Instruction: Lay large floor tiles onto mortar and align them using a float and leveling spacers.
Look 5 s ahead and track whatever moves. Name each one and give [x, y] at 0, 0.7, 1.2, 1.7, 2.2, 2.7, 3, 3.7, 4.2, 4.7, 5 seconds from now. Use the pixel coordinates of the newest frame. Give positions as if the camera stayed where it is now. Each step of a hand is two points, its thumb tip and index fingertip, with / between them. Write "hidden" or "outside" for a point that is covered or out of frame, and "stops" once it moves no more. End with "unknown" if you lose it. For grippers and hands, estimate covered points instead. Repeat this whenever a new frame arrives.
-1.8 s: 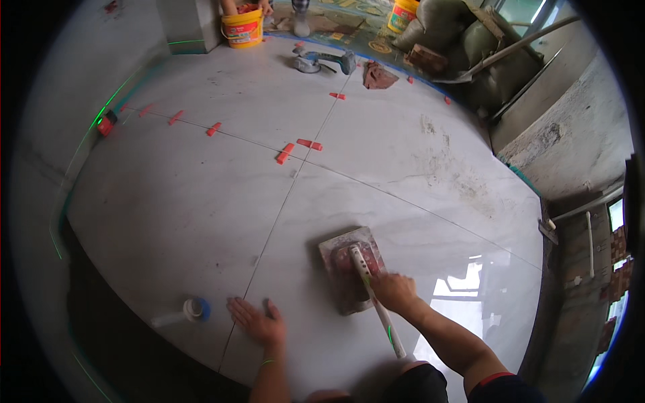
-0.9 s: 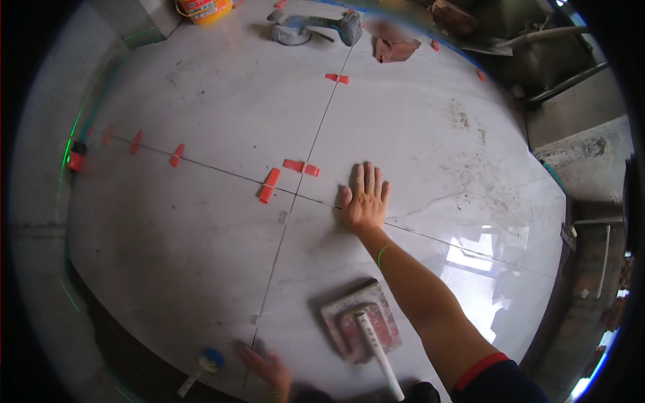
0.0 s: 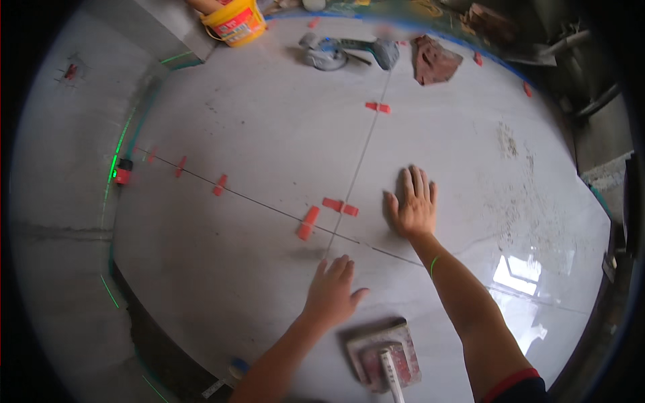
left hand: [361, 290]/[345, 263] [228, 216]/[223, 224] [254, 277]/[233, 281] [255, 276]/[234, 280] [256, 277]/[234, 281] [255, 277]/[233, 281] [255, 277]/[234, 281] [255, 277]/[233, 280] [256, 277]/[234, 281] [250, 279]/[231, 279] [228, 287]/[211, 285]
right hand: [392, 195]/[407, 170] [394, 186]/[415, 164] [399, 186]/[418, 164] [405, 189]/[421, 165] unknown

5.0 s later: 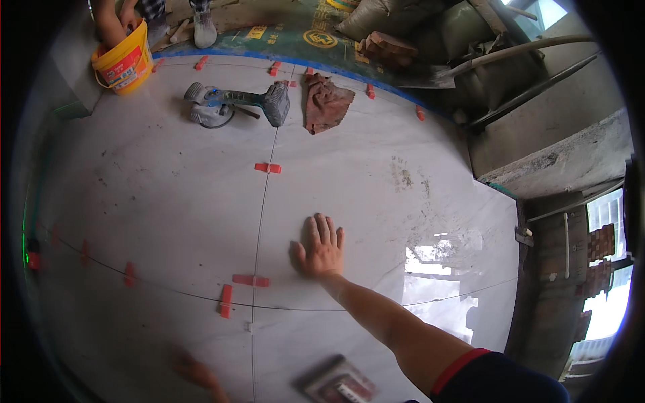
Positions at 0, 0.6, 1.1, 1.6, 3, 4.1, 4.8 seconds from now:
left hand: [186, 355]/[170, 357] [210, 344]/[188, 346] [265, 366]/[236, 368] unknown
right hand: [298, 244]/[314, 217] [318, 240]/[333, 215] [320, 236]/[335, 212] unknown

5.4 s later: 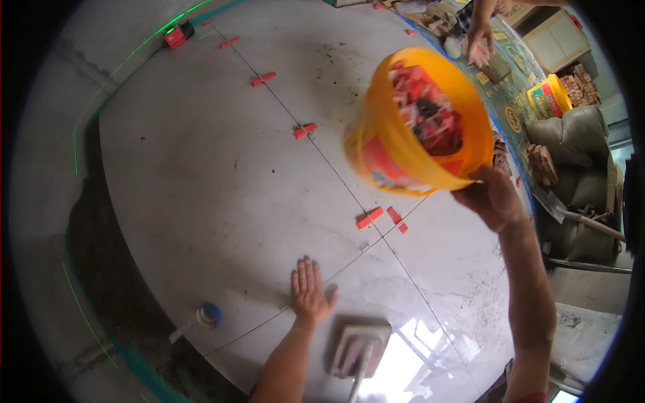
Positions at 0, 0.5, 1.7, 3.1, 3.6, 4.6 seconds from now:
yellow bucket of leveling spacers: [421, 123] [282, 223] [273, 240] stops
red leveling wedge: hidden hidden [234, 189] [253, 355] [219, 354] [214, 356]
right hand: [472, 169]/[458, 163] [334, 264]/[346, 250] [243, 199]/[242, 177] [269, 354]/[272, 344] [241, 362]/[233, 348] [237, 364]/[227, 350]

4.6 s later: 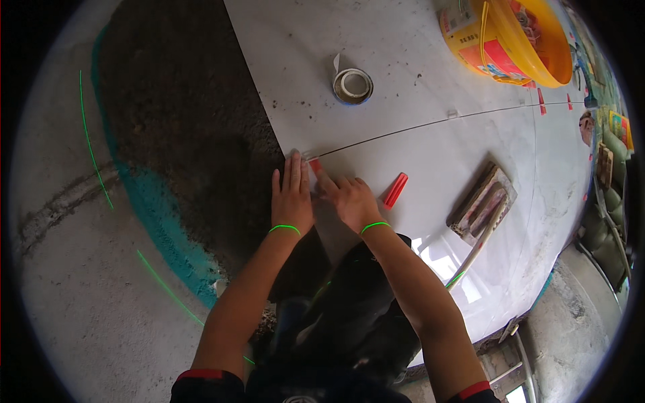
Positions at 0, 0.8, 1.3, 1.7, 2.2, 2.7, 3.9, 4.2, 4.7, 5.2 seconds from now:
red leveling wedge: [316, 167] [319, 170] [317, 160] [315, 158] [310, 145] [315, 156] stops
red leveling wedge: [396, 190] [396, 190] [396, 190] [396, 190] [396, 190] [403, 181] [454, 137] [457, 132] [456, 129] [454, 115]
left hand: [314, 196]/[300, 160] [314, 192]/[310, 152] [316, 188]/[311, 154] [312, 186]/[310, 156] [301, 180]/[308, 158] [361, 175]/[352, 139] [393, 177]/[387, 139] [394, 178]/[390, 140] stops
right hand: [327, 196]/[323, 170] [315, 191]/[315, 151] [319, 184]/[316, 156] [318, 182]/[316, 161] [309, 177]/[305, 161] [375, 195]/[385, 173] [454, 150]/[460, 139] [449, 150]/[456, 135] [450, 154]/[457, 134] [449, 136]/[453, 119]

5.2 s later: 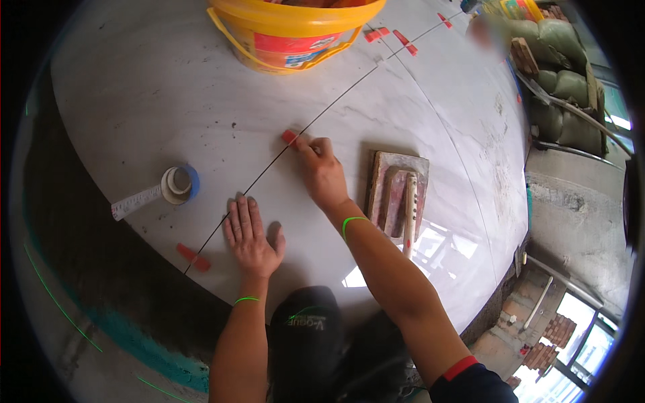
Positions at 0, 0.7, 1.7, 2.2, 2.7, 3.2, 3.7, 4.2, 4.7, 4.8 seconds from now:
red leveling wedge: hidden hidden hidden hidden outside [424, 74] [399, 84] [391, 72] [379, 69] [382, 66]
left hand: [278, 229]/[251, 198] [281, 231]/[254, 201] [260, 187]/[221, 179] [259, 164]/[219, 173] [263, 167]/[219, 176] [264, 163]/[221, 167] [256, 167]/[214, 172] unknown
right hand: [306, 159]/[299, 140] [294, 132]/[304, 152] [297, 152]/[295, 146] outside outside [416, 84]/[423, 78] [398, 106]/[402, 97] [390, 90]/[391, 82] [380, 87]/[385, 106] [380, 73]/[381, 99]

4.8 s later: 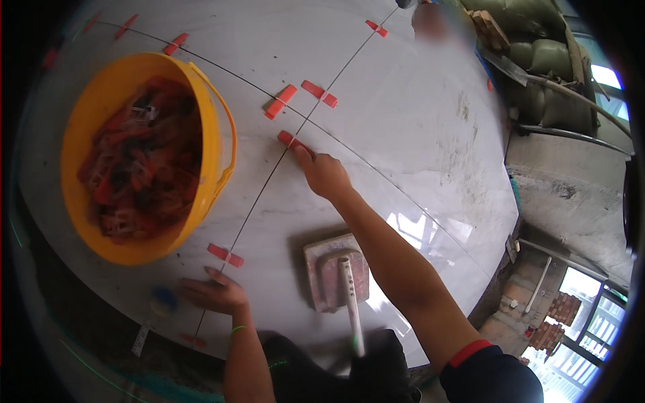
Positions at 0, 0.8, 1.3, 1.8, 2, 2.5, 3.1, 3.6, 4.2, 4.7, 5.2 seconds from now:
red leveling wedge: hidden hidden [125, 139] [201, 81] [364, 158] [332, 151] [331, 143] [330, 145] [334, 131] [339, 104] [339, 104]
left hand: [209, 269]/[181, 281] [210, 274]/[182, 285] [219, 265]/[189, 278] [220, 262]/[189, 273] [214, 266]/[184, 278] [209, 268]/[180, 280] [208, 267]/[179, 280] [313, 196]/[322, 158] [316, 147]/[327, 141] [329, 207]/[335, 176] [314, 153]/[314, 135]
right hand: [295, 147]/[310, 165] [291, 146]/[303, 156] [140, 136]/[132, 123] [223, 102]/[223, 63] [375, 172]/[382, 161] [329, 167]/[335, 155] [318, 156]/[328, 149] [318, 157]/[339, 140] [326, 151]/[334, 142] [347, 159]/[364, 144] [352, 163]/[364, 144]

